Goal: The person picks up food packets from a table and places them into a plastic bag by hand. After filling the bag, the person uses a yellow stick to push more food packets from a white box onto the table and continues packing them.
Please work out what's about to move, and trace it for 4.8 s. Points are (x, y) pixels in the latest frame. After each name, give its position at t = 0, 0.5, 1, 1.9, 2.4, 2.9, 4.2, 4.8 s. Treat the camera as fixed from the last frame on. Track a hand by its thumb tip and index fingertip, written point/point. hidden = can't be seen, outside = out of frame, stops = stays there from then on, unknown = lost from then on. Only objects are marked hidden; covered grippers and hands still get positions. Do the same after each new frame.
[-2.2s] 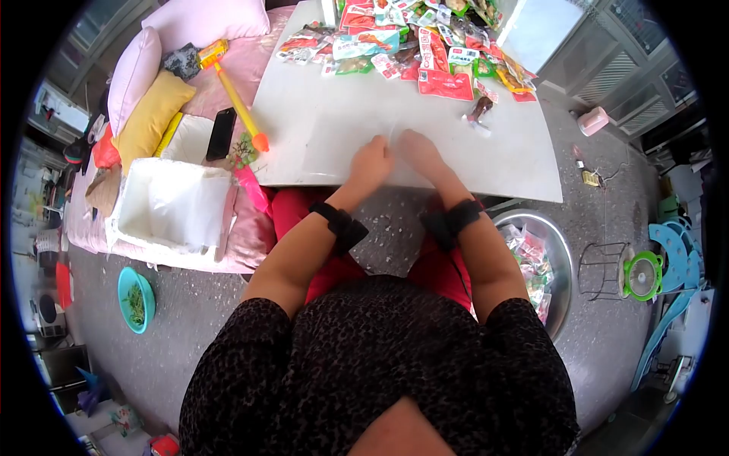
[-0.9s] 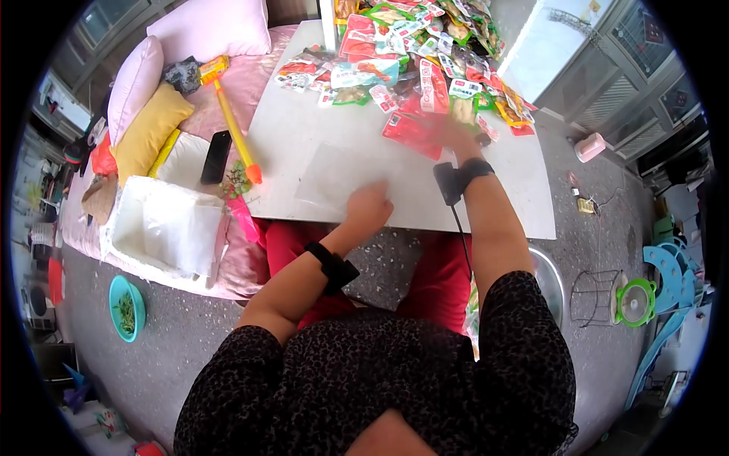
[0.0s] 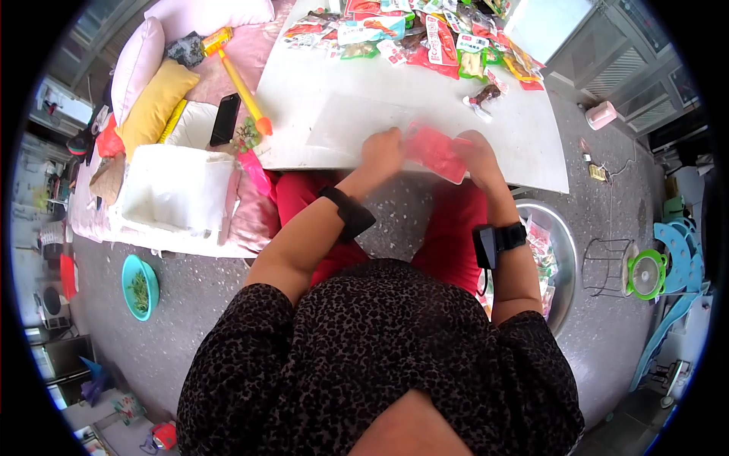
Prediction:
clear plastic bag: (362, 129) (375, 126) (373, 116) (369, 118) (365, 124) stops
red food packet: (436, 152) (407, 136) (384, 111) (379, 111) (381, 119) (383, 121) (384, 113) (383, 114)
red food packet: (441, 41) (441, 41) (441, 41) (443, 40) (454, 131) (432, 157) (364, 127) (362, 128)
red food packet: (433, 64) (433, 64) (433, 64) (433, 64) (433, 64) (433, 64) (433, 64) (411, 66)
left hand: (401, 143)/(397, 142) (409, 149)/(408, 146) (408, 141)/(412, 131) (405, 142)/(401, 141) (400, 153)/(398, 151) (408, 148)/(407, 145) (401, 159)/(400, 152) (401, 159)/(399, 154)
right hand: (453, 144)/(454, 141) (436, 146)/(438, 139) (436, 116)/(434, 116) (455, 51)/(458, 49) (478, 133)/(470, 130) (450, 148)/(443, 145) (437, 76)/(440, 66) (423, 84)/(427, 80)

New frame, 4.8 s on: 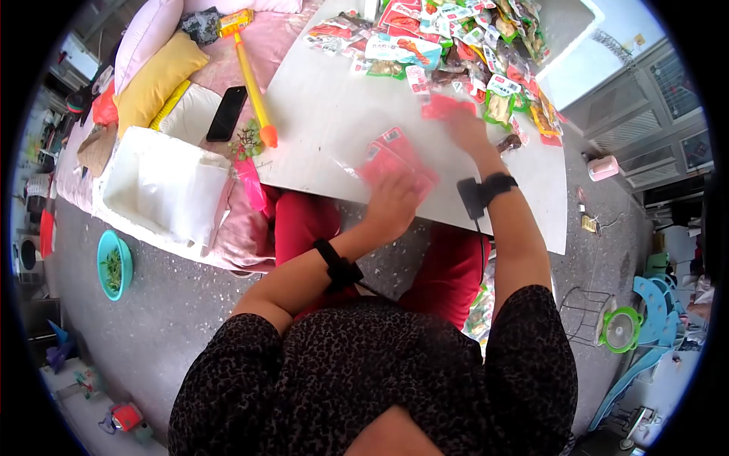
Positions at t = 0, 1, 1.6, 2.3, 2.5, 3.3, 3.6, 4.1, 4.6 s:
clear plastic bag: (387, 162) (386, 164) (385, 168) (389, 172) stops
red food packet: (407, 156) (407, 158) (407, 165) (410, 171) (410, 172) (407, 161) (409, 164) hidden hidden
red food packet: (382, 168) (381, 182) (380, 190) (388, 198) (388, 201) (376, 194) (378, 195) (371, 192) (370, 192)
red food packet: (448, 108) (451, 135) (476, 172) (480, 187) (474, 211) (412, 178) (412, 196) (403, 176) (397, 168)
left hand: (414, 205)/(412, 200) (414, 208)/(424, 192) (412, 208)/(425, 193) (415, 207)/(413, 202) (416, 206)/(417, 199) (418, 217)/(419, 207) (418, 222)/(418, 211) (412, 224)/(414, 216) (413, 221)/(417, 211)
right hand: (447, 122)/(452, 117) (421, 140)/(428, 127) (467, 188)/(488, 177) (493, 207)/(497, 194) (499, 227)/(498, 213) (443, 198)/(445, 190) (434, 216)/(436, 208) (431, 211)/(439, 201) (436, 199)/(437, 192)

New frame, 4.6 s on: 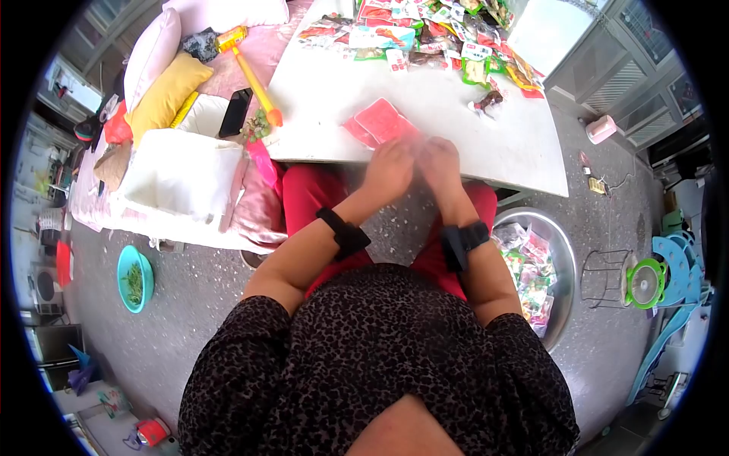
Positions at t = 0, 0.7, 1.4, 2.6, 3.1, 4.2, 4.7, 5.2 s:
clear plastic bag: (383, 130) (412, 119) (421, 137) (418, 138) (419, 147) (552, 271) (517, 336) hidden
red food packet: (361, 132) hidden hidden (401, 152) (402, 157) hidden hidden hidden
red food packet: (386, 123) (420, 118) (419, 143) (419, 144) (424, 152) (549, 274) (517, 334) hidden
left hand: (408, 167)/(410, 156) (390, 121)/(390, 116) (410, 104)/(413, 106) (416, 95)/(418, 102) (405, 122)/(413, 123) (365, 195)/(364, 194) (357, 208)/(357, 208) (357, 204)/(355, 206)
right hand: (426, 146)/(426, 140) (448, 113)/(447, 114) (463, 133)/(465, 119) (452, 115)/(455, 113) (450, 116)/(453, 112) (561, 275)/(562, 271) (530, 343)/(530, 343) (520, 296)/(521, 292)

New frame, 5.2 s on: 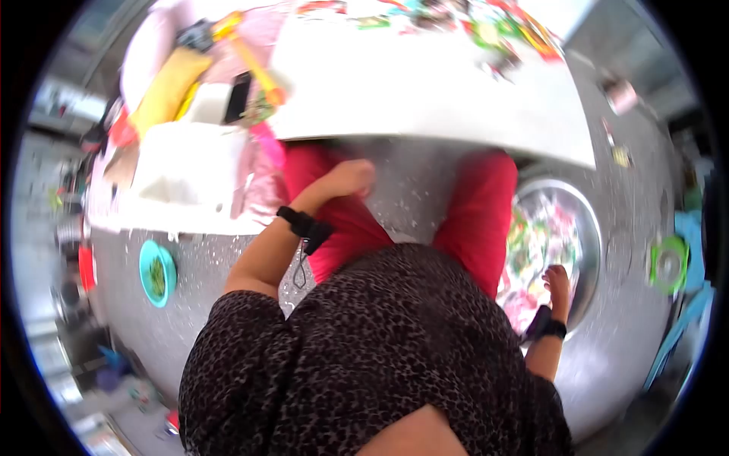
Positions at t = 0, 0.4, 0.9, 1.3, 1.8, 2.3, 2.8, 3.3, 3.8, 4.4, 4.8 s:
clear plastic bag: hidden hidden hidden hidden hidden hidden hidden hidden (226, 164) (238, 95) (427, 97)
left hand: (372, 178)/(370, 181) (284, 83)/(284, 83) (248, 97)/(233, 92) (247, 87)/(232, 86) (246, 87)/(227, 83) (247, 90)/(225, 81) (220, 76)/(212, 75) (204, 166)/(194, 164) (219, 163)/(220, 165) (221, 94)/(237, 91) (396, 69)/(428, 71)
right hand: (547, 272)/(548, 267) (518, 175)/(521, 168) (502, 170)/(510, 158) (505, 168)/(512, 154) (506, 169)/(513, 155) (506, 168)/(514, 154) (505, 167)/(512, 154) (506, 171)/(514, 159) (505, 171)/(511, 162) (501, 157)/(506, 148) (465, 131)/(437, 129)

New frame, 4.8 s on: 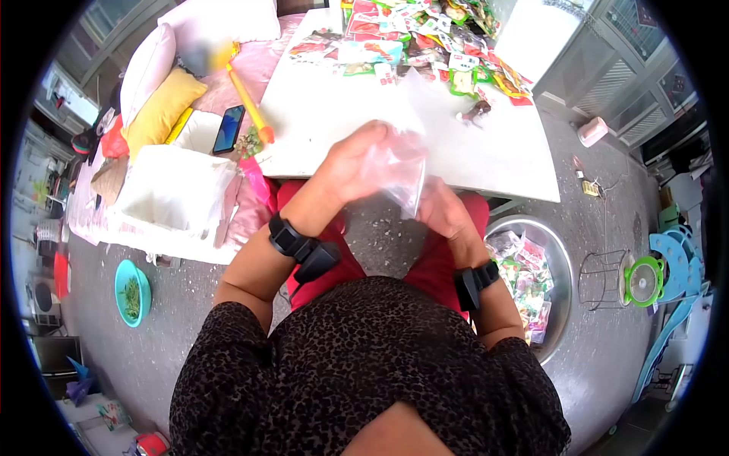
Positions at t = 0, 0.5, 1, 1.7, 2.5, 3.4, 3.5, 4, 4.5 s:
clear plastic bag: (401, 148) (379, 142) (365, 137) (368, 134) (362, 133) (375, 142) (377, 141) (379, 142) (387, 134)
clear packet of dark meat: (477, 111) (477, 111) (477, 111) (477, 111) (482, 107) (442, 160) (438, 161) (393, 139) (400, 135)
left hand: (375, 125)/(403, 126) (332, 129)/(332, 128) (400, 155)/(390, 153) (387, 146)/(382, 145) (396, 156)/(391, 156) (406, 157)/(401, 157) (409, 157)/(405, 159) (418, 160)/(414, 160) (400, 121)/(396, 113)
right hand: (433, 178)/(408, 175) (425, 150)/(425, 147) (403, 138)/(399, 144) (400, 146)/(399, 133) (464, 120)/(472, 115) (477, 159)/(468, 158) (474, 156)/(464, 157) (429, 145)/(430, 152) (455, 142)/(457, 134)

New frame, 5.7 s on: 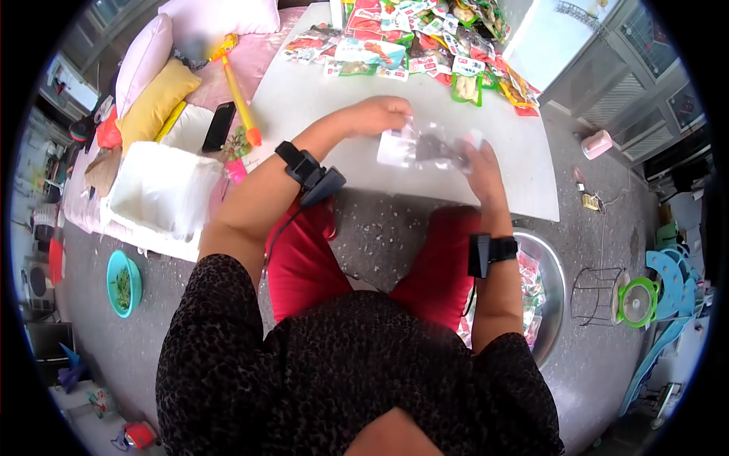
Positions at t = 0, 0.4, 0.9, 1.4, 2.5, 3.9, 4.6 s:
clear plastic bag: (382, 142) (371, 141) (371, 144) (372, 149) (367, 158) (377, 159) (377, 159)
clear packet of dark meat: hidden (377, 133) (378, 134) (377, 142) stops
clear packet of dark meat: (431, 148) (459, 174) (444, 188) (427, 184) (370, 167) stops
clear packet of dark meat: hidden hidden hidden hidden (418, 50) (431, 48) (408, 106)
left hand: (402, 125)/(409, 125) (398, 165)/(391, 153) (397, 166)/(391, 167) (411, 173)/(406, 172) (410, 181)/(406, 177) (419, 65)/(422, 63) (373, 78)/(380, 79)
right hand: (465, 146)/(464, 138) (485, 193)/(486, 188) (473, 203)/(471, 199) (457, 191)/(455, 189) (420, 174)/(419, 175) (458, 160)/(461, 153) (469, 156)/(469, 151)

